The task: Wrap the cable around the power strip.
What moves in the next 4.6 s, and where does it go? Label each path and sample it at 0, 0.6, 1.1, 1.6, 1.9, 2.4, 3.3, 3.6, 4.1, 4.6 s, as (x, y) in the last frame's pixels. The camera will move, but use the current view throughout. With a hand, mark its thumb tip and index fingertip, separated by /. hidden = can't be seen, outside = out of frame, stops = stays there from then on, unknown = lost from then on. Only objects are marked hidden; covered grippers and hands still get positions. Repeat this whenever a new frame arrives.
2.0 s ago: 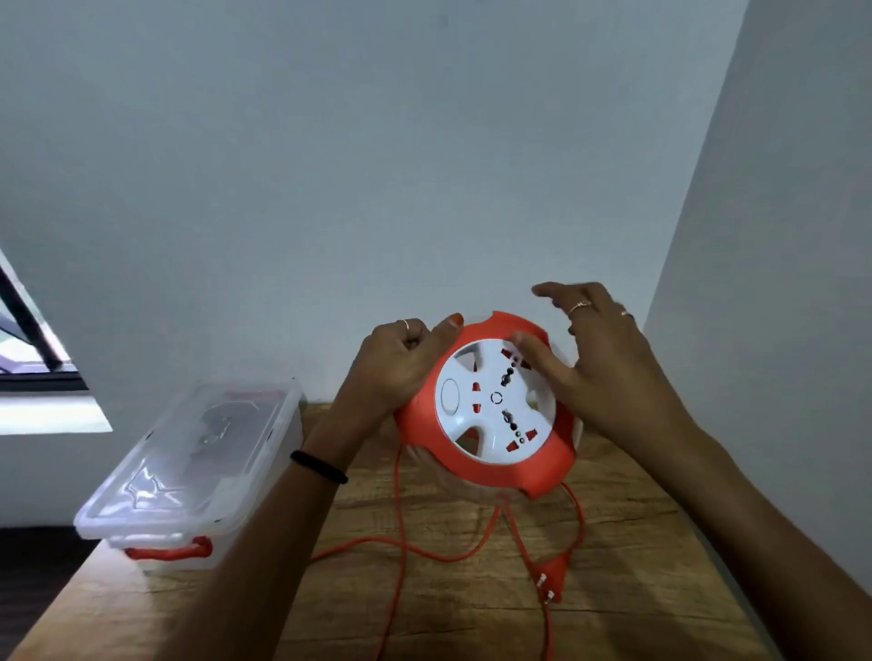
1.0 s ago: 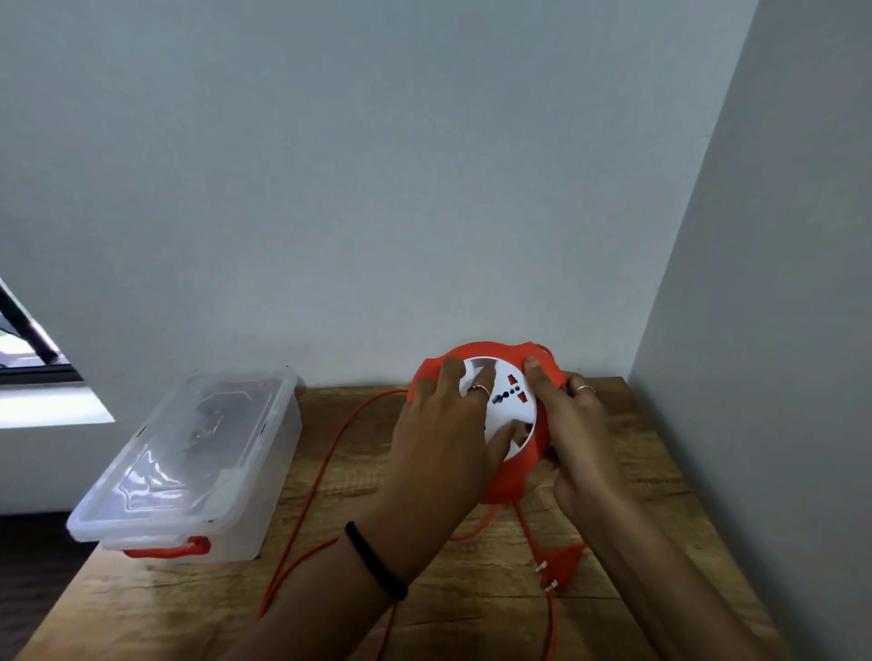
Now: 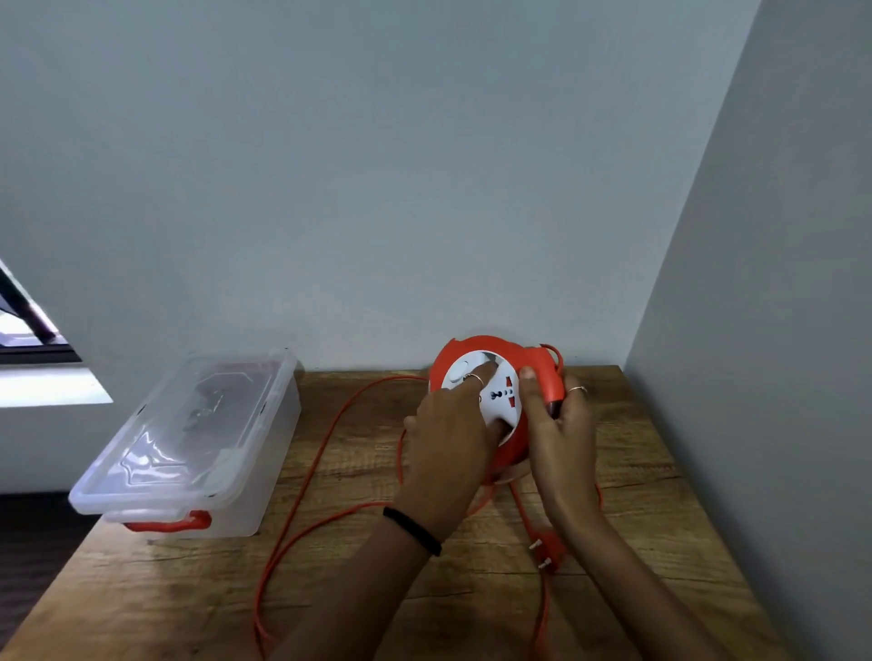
orange and white extension cord reel: (490, 406) (483, 403) (475, 415) (478, 425) (476, 406) (461, 414) (475, 408) (474, 396) (477, 431) (480, 400)
left hand: (507, 412)/(490, 350) (462, 418)/(525, 388) (508, 414)/(479, 348) (508, 421)/(476, 363) (489, 407)/(491, 341) (432, 417)/(492, 407) (525, 401)/(483, 346) (515, 388)/(480, 342) (489, 455)/(524, 389) (501, 418)/(502, 354)
right hand: (528, 367)/(525, 393) (531, 338)/(511, 344) (524, 352)/(509, 360) (521, 365)/(508, 381) (525, 355)/(511, 367) (508, 356)/(487, 366) (535, 350)/(514, 362) (535, 348)/(514, 360) (493, 359)/(483, 381) (548, 380)/(520, 394)

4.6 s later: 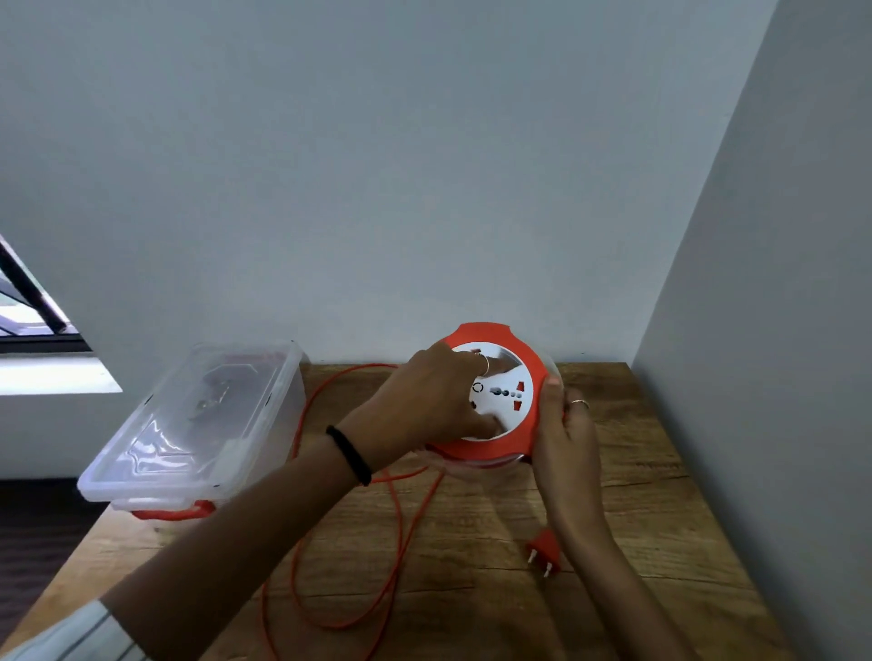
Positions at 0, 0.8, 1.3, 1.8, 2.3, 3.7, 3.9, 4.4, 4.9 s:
orange and white extension cord reel: (484, 394) (472, 420) (489, 393) (490, 399) (498, 399) (475, 390) (476, 396) (477, 407) (480, 403)
left hand: (504, 413)/(506, 349) (472, 423)/(528, 379) (500, 402)/(496, 342) (517, 385)/(469, 353) (530, 390)/(496, 352) (498, 389)/(478, 329) (503, 401)/(483, 346) (459, 410)/(527, 395) (467, 370)/(507, 327)
right hand: (552, 375)/(524, 389) (529, 358)/(514, 410) (539, 364)/(529, 368) (542, 374)/(540, 367) (547, 379)/(548, 369) (522, 356)/(513, 368) (523, 363)/(517, 370) (522, 357)/(507, 378) (523, 356)/(528, 380)

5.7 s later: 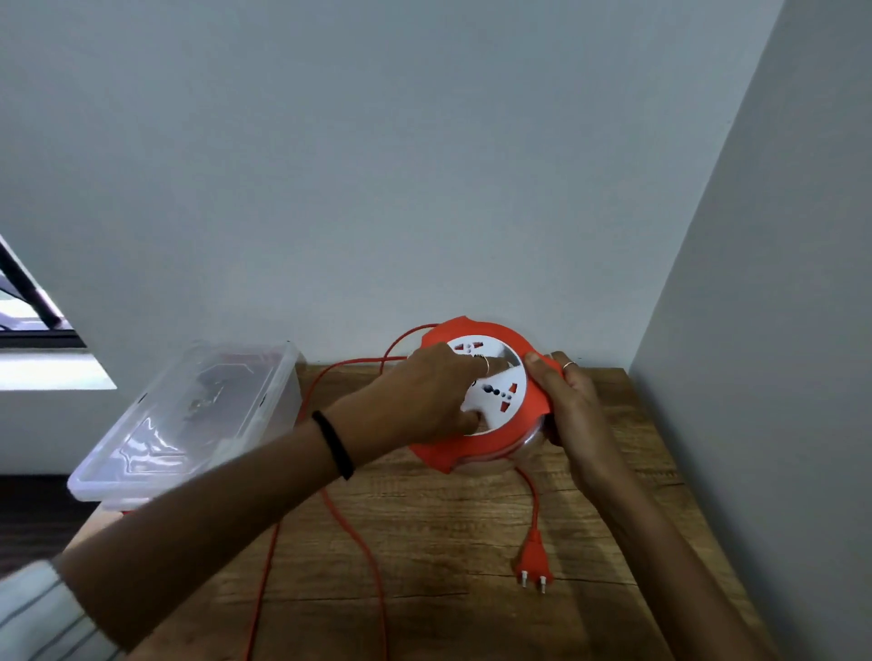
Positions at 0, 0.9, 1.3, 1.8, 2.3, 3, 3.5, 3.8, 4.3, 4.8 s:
orange and white extension cord reel: (480, 391) (498, 398) (497, 398) (491, 423) (508, 398) (499, 408) (521, 382) (520, 385) (516, 394) (503, 405)
left hand: (484, 408)/(515, 346) (515, 402)/(508, 340) (511, 408)/(513, 345) (465, 421)/(546, 432) (523, 397)/(537, 331) (481, 408)/(542, 387) (483, 369)/(561, 361) (543, 391)/(540, 322) (512, 407)/(559, 354) (454, 399)/(541, 414)
right hand: (528, 355)/(519, 375) (545, 352)/(542, 372) (541, 354)/(535, 372) (539, 368)/(525, 394) (556, 350)/(547, 372) (541, 352)/(532, 383) (575, 341)/(564, 358) (572, 343)/(561, 362) (558, 345)/(555, 371) (539, 339)/(540, 363)

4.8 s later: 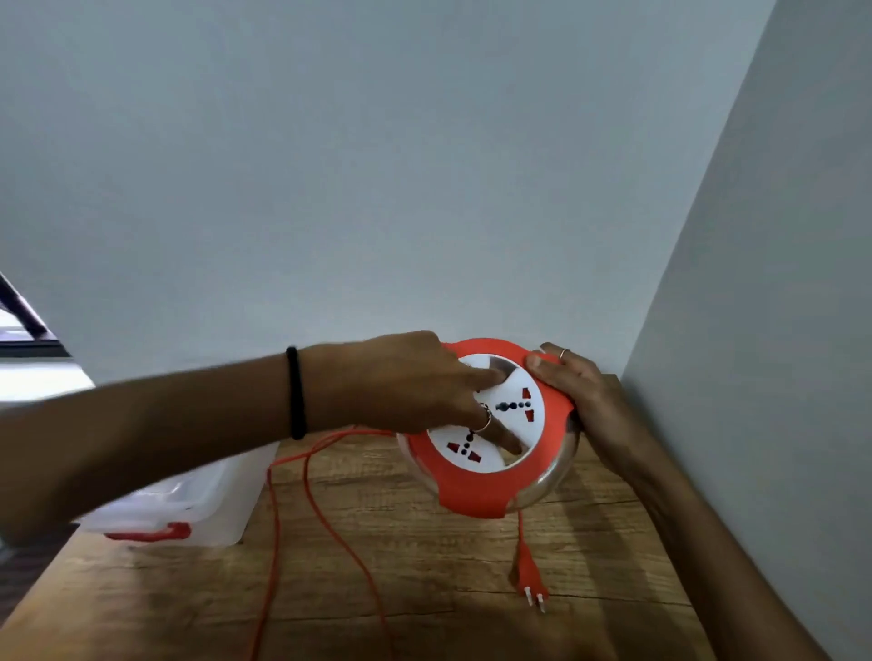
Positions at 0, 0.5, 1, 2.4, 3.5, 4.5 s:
orange and white extension cord reel: (488, 423) (496, 420) (493, 424) (490, 385) (501, 387) (498, 400)
left hand: (438, 417)/(526, 432) (517, 429)/(520, 352) (511, 431)/(518, 356) (502, 396)/(515, 322) (512, 394)/(515, 322) (472, 410)/(544, 386)
right hand: (524, 354)/(526, 378) (540, 358)/(546, 383) (540, 363)/(546, 392) (536, 334)/(536, 355) (548, 343)/(541, 360) (535, 337)/(535, 358)

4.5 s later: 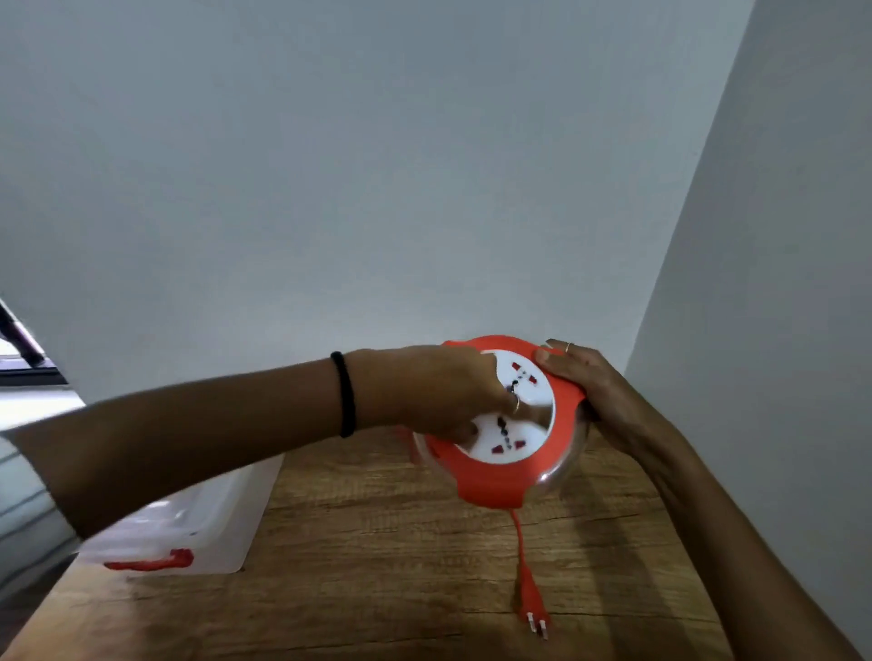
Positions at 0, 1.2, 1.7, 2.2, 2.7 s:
orange and white extension cord reel: (500, 416) (513, 420) (513, 437) (521, 428) (530, 415)
left hand: (476, 426)/(544, 400) (528, 433)/(532, 365) (482, 439)/(542, 431) (482, 427)/(556, 421) (541, 417)/(541, 344)
right hand: (534, 353)/(535, 374) (553, 357)/(552, 387) (542, 366)/(538, 390) (552, 366)/(552, 385) (571, 359)/(565, 386)

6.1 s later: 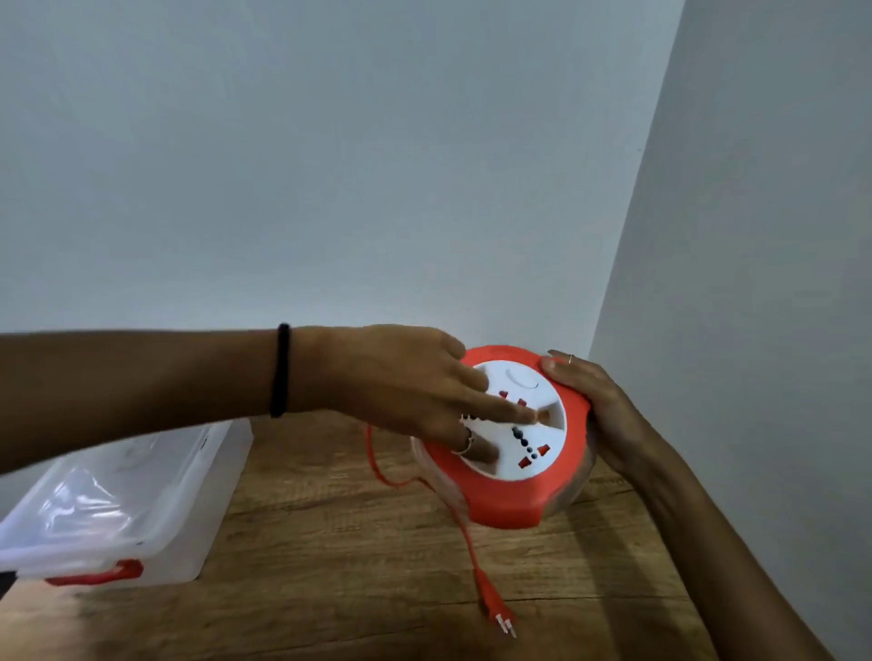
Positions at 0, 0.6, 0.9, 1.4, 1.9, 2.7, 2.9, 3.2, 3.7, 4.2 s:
orange and white extension cord reel: (504, 431) (487, 410) (494, 409) (498, 415) (491, 437) (487, 431) (480, 434) (485, 429) (470, 433) (479, 419)
left hand: (451, 410)/(485, 447) (429, 427)/(498, 382) (468, 414)/(540, 391) (483, 420)/(566, 425) (438, 420)/(472, 480) (459, 452)/(515, 406) (457, 441)/(517, 405) (461, 423)/(541, 413) (417, 401)/(483, 441) (472, 429)/(497, 360)
right hand: (536, 363)/(526, 377) (520, 348)/(518, 368) (531, 347)/(528, 369) (532, 346)/(535, 374) (514, 362)/(517, 384) (520, 364)/(520, 388) (508, 363)/(510, 387) (505, 353)/(519, 381) (485, 357)/(495, 376) (514, 352)/(514, 377)

